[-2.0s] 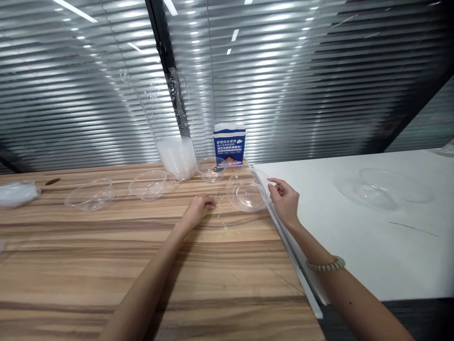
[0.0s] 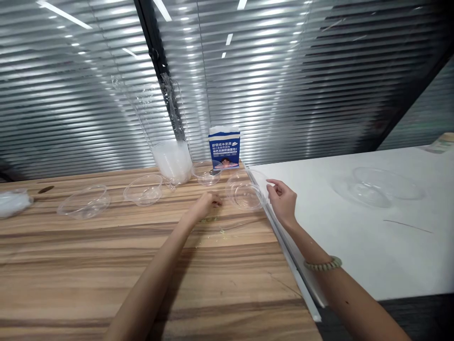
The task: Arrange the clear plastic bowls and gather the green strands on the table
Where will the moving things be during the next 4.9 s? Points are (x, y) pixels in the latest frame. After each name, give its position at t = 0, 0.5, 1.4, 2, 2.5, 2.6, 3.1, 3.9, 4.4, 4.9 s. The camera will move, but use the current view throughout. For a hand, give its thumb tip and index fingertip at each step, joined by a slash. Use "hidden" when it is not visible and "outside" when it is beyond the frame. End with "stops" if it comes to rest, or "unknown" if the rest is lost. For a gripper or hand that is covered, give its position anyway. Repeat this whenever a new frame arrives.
clear plastic bowl: (246, 191) (246, 193) (245, 198) (244, 193) (245, 195) (244, 195) (241, 200) stops
left hand: (216, 205)/(223, 207) (218, 205)/(222, 207) (234, 191)/(240, 193) (190, 207)/(197, 207) (190, 210)/(197, 210) (191, 211)/(196, 211) (218, 192)/(222, 193) (184, 213)/(188, 214) (190, 215)/(195, 216) (188, 213)/(192, 213)
right hand: (269, 186)/(265, 182) (267, 187)/(264, 183) (265, 189)/(261, 184) (266, 189)/(263, 184) (266, 189)/(263, 185) (265, 189)/(263, 184) (262, 191)/(259, 186) stops

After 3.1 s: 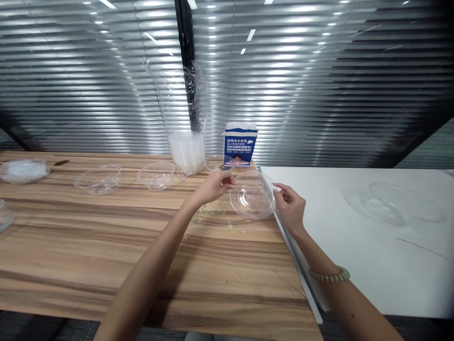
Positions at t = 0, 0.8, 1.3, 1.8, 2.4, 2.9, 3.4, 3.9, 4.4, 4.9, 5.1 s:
left hand: (232, 187)/(235, 188) (194, 202)/(197, 205) (199, 205)/(203, 207) (197, 203)/(201, 204) (196, 205)/(199, 206) (210, 200)/(213, 202) (194, 195)/(198, 194) (199, 205)/(198, 208) (194, 210)/(198, 211) (197, 208)/(199, 208) (202, 203)/(203, 204)

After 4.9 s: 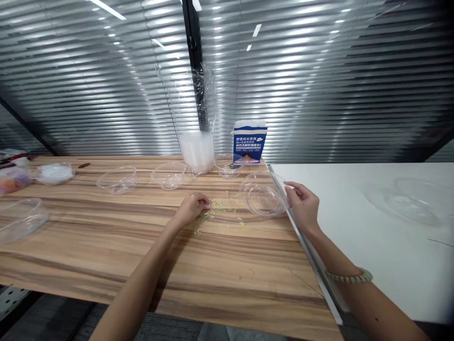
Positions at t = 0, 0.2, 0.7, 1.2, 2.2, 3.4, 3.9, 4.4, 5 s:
left hand: (207, 205)/(209, 205) (212, 200)/(213, 201) (232, 193)/(233, 192) (222, 187)/(222, 188) (223, 197)/(224, 198) (223, 190)/(227, 192) (233, 189)/(235, 188) (220, 208)/(226, 197) (200, 194)/(204, 195)

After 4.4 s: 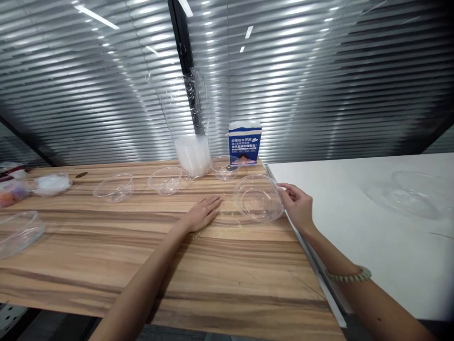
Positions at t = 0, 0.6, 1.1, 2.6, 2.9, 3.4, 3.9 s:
left hand: (219, 213)/(224, 201) (198, 199)/(203, 200) (204, 203)/(207, 205) (206, 206)/(209, 207) (207, 206)/(210, 208) (203, 208)/(209, 210) (221, 202)/(229, 204)

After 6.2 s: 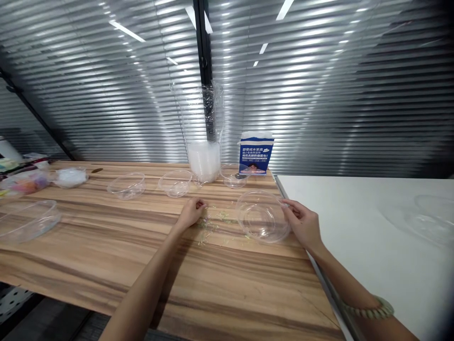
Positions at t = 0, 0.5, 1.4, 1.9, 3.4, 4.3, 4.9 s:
left hand: (207, 205)/(206, 207) (206, 211)/(205, 210) (204, 218)/(204, 219) (197, 224)/(201, 222) (208, 215)/(212, 217) (210, 219)/(211, 221) (214, 215)/(217, 219)

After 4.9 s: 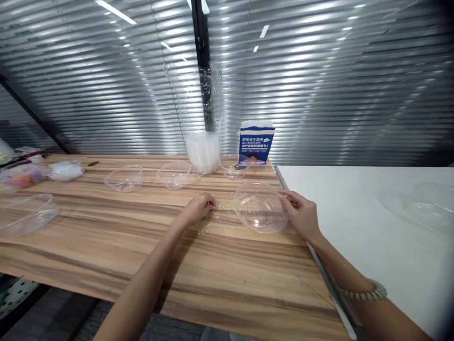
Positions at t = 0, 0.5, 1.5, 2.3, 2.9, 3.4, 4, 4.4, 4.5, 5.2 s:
left hand: (213, 206)/(216, 209) (210, 209)/(213, 212) (240, 201)/(246, 200) (220, 207)/(220, 208) (218, 209)/(219, 210) (243, 202)/(247, 202) (212, 221)/(217, 220) (211, 222)/(216, 221) (214, 223)/(217, 223) (212, 219)/(216, 220)

